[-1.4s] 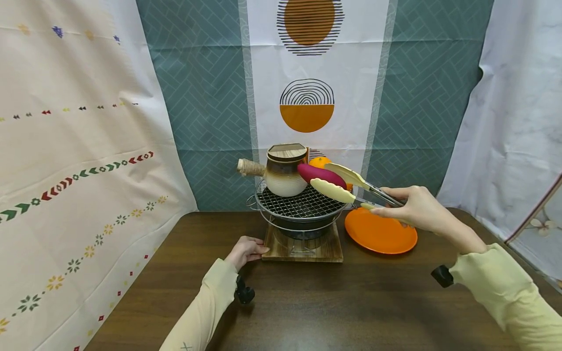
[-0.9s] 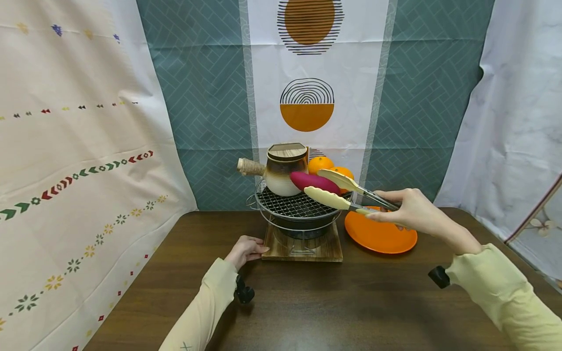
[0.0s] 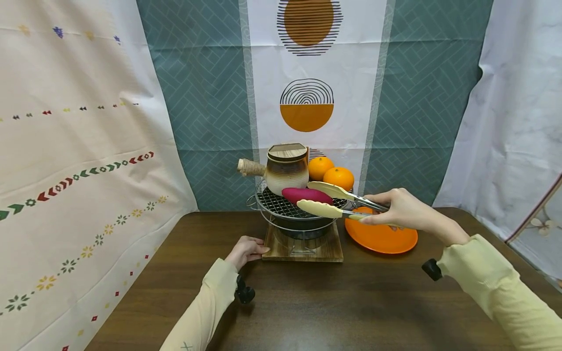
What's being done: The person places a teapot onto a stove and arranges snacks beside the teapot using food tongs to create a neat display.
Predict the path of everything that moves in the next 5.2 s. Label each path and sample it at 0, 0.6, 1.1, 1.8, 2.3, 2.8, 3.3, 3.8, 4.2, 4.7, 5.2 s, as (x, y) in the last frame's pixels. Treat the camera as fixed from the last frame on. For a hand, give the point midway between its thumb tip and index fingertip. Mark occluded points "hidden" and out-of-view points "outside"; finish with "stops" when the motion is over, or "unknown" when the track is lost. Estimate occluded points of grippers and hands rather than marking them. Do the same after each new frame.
metal food tongs with pale yellow tips: (353, 207) (351, 205) (348, 205) (353, 194) (369, 182) (383, 178) (396, 181) (407, 184) (414, 187) (423, 195) (429, 202)
right hand: (360, 211) (356, 209) (353, 210) (361, 199) (375, 192) (389, 192) (399, 195) (409, 197) (417, 202) (427, 208) (432, 215)

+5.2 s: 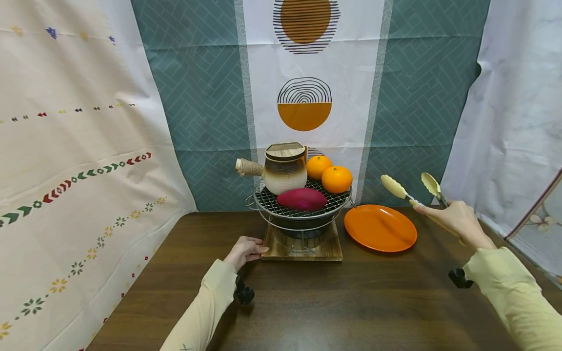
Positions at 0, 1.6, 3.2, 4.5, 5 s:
metal food tongs with pale yellow tips: (428, 201) hidden hidden hidden (447, 235)

